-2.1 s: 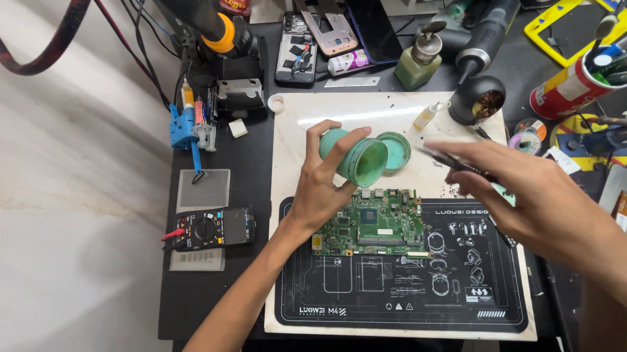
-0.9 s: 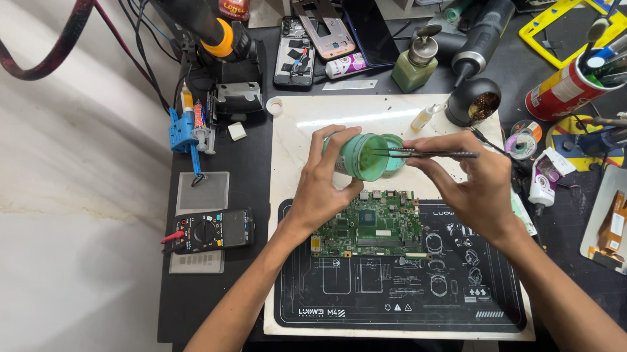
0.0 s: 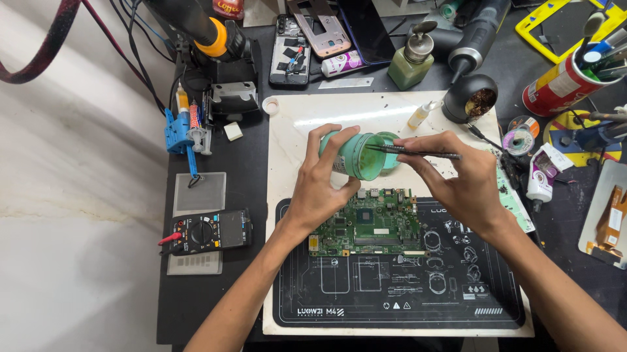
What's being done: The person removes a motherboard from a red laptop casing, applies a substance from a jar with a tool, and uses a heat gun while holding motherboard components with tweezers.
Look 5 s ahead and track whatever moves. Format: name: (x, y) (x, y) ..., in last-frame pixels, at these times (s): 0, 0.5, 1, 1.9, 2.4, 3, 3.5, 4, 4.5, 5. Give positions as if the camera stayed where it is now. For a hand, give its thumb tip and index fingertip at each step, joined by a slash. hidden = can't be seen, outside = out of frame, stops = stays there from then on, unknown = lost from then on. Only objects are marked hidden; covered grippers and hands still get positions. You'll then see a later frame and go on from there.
green flux jar: (354, 154) (354, 156) (356, 156) (354, 156) (324, 138) (310, 137) stops
metal tweezers: (412, 152) (413, 151) (413, 151) (419, 146) (439, 122) (412, 139) (416, 156) (460, 191) (465, 206) (464, 207)
black and orange heat gun: (192, 16) (192, 16) (192, 16) (192, 16) (192, 16) (192, 16) (215, 19) (271, 65) (348, 127) (357, 142)
left hand: (355, 181)/(356, 132) (356, 182)/(356, 132) (357, 184)/(359, 134) (357, 184)/(357, 133) (341, 155)/(313, 120) (307, 135)/(284, 121) (244, 41)/(200, 15) unknown
right hand: (403, 161)/(411, 143) (403, 160)/(411, 143) (403, 159)/(409, 143) (412, 154)/(416, 140) (433, 130)/(441, 122) (412, 141)/(414, 136) (422, 157)/(422, 152) (463, 194)/(464, 188) (462, 209)/(466, 203) (458, 210)/(462, 206)

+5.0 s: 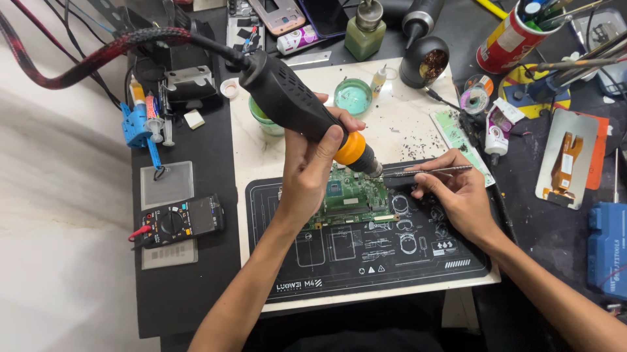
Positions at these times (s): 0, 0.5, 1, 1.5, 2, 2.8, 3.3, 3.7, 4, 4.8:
black and orange heat gun: (306, 111) (301, 116) (300, 120) (306, 118) (297, 118) stops
left hand: (335, 132)/(325, 100) (329, 135)/(321, 103) (327, 139)/(322, 106) (331, 139)/(324, 106) (326, 139)/(319, 105) stops

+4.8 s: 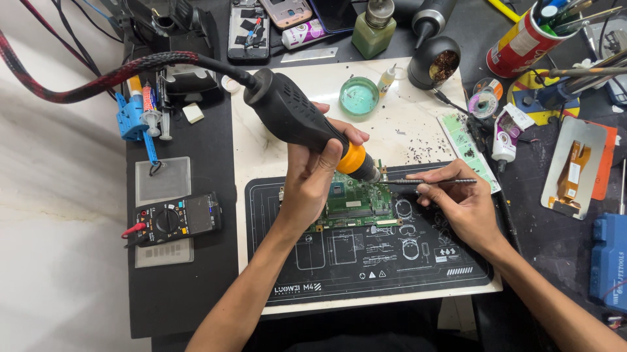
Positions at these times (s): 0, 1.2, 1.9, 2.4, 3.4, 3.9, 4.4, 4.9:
metal tweezers: (429, 182) (432, 178) (434, 163) (341, 106) (330, 101) (330, 102) (332, 104) (340, 99)
black and orange heat gun: (305, 120) (278, 110) (227, 106) (86, 114) (135, 102) stops
left hand: (334, 142)/(329, 107) (301, 129)/(300, 100) (250, 123)/(250, 90) (106, 117)/(88, 80) (156, 104)/(133, 71) (152, 105)/(128, 72) (153, 105)/(130, 73) (149, 105)/(125, 72)
right hand: (426, 186)/(429, 181) (429, 182)/(434, 177) (431, 168)/(437, 162) (334, 112)/(343, 105) (320, 107)/(329, 102) (320, 109)/(328, 105) (320, 110)/(328, 105) (326, 103)/(335, 98)

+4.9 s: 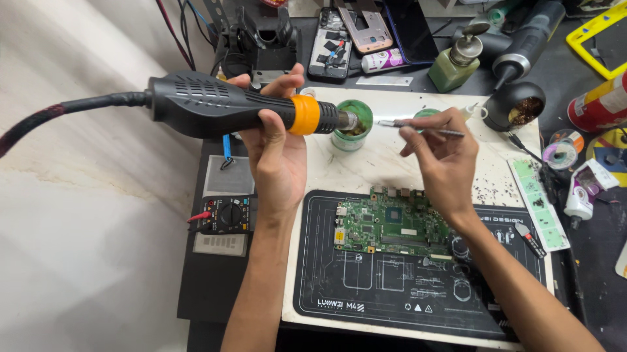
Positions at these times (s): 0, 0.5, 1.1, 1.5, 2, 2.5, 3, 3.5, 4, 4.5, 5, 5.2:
metal tweezers: (421, 128) (471, 180) (450, 192) (441, 175) (524, 209) (498, 202) stops
black and orange heat gun: (247, 109) (211, 97) (192, 110) (266, 126) (393, 133) (385, 148) (381, 154) (382, 154) stops
green motherboard: (392, 223) (392, 223) (390, 218) (379, 214) (398, 219) stops
left hand: (264, 114)/(246, 81) (234, 104)/(220, 72) (238, 126)/(224, 86) (315, 148)/(303, 112) (428, 154)/(423, 142) (413, 164)/(406, 142) (410, 167)/(401, 144) (410, 173)/(402, 146) (412, 176)/(403, 147) stops
right hand: (406, 130)/(416, 127) (446, 173)/(444, 153) (427, 261)/(441, 193) (410, 252)/(433, 176) (505, 206)/(495, 193) (492, 208)/(491, 197) (487, 207)/(487, 197) stops

